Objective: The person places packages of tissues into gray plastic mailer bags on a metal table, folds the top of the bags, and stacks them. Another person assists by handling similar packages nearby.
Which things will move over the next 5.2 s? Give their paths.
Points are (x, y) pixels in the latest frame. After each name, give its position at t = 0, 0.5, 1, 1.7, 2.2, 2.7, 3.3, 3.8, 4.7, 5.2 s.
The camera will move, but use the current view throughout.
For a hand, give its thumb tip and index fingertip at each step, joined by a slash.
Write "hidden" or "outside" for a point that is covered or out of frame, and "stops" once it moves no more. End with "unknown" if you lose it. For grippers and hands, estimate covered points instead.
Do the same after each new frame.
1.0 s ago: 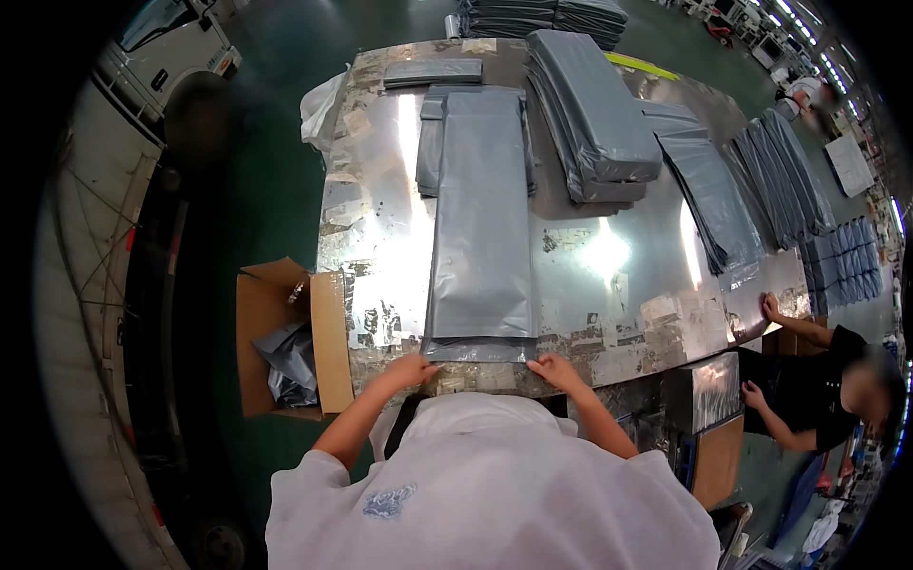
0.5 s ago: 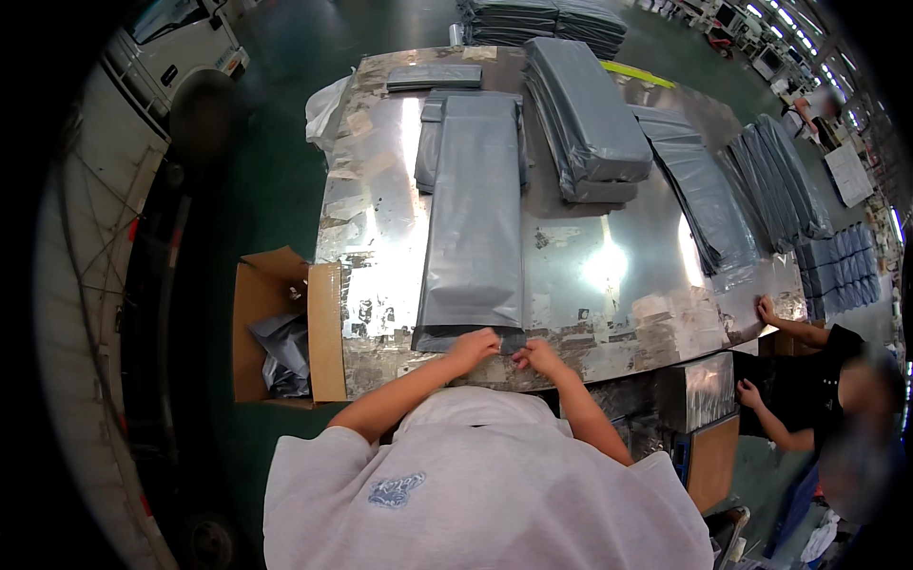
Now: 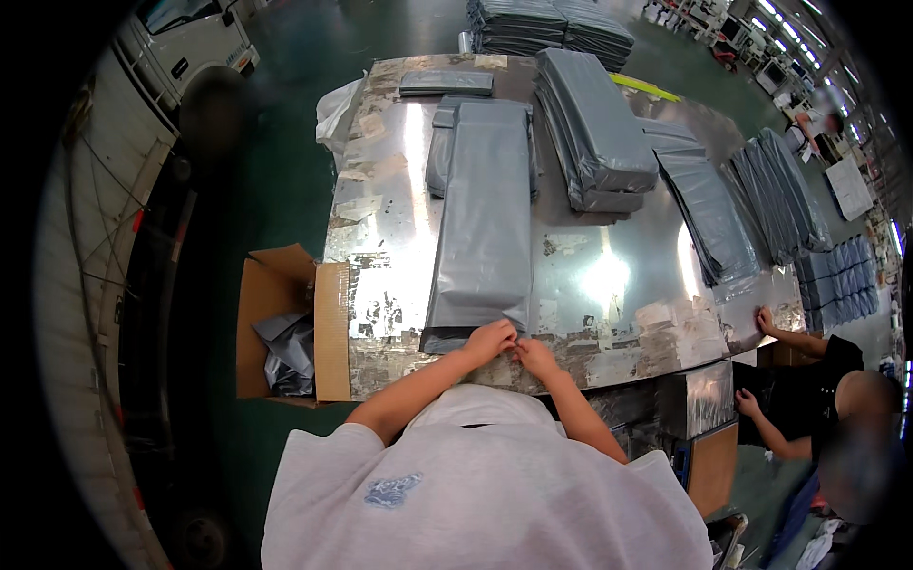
filled gray plastic mailer bag: (485, 218) (483, 229) (481, 208) (487, 190) (550, 116) (623, 86) (613, 84) stops
left hand: (512, 345)/(511, 336) (287, 375)/(286, 373) (427, 329)/(447, 316) (435, 253)/(438, 257) (518, 197)/(510, 183) (614, 130)/(597, 136) (492, 352)/(496, 365) stops
right hand: (518, 348)/(515, 351) (538, 360)/(531, 363) (540, 331)/(514, 322) (532, 264)/(522, 267) (607, 209)/(598, 204) (678, 162)/(666, 159) (540, 349)/(552, 328) (535, 343)/(551, 322) unknown

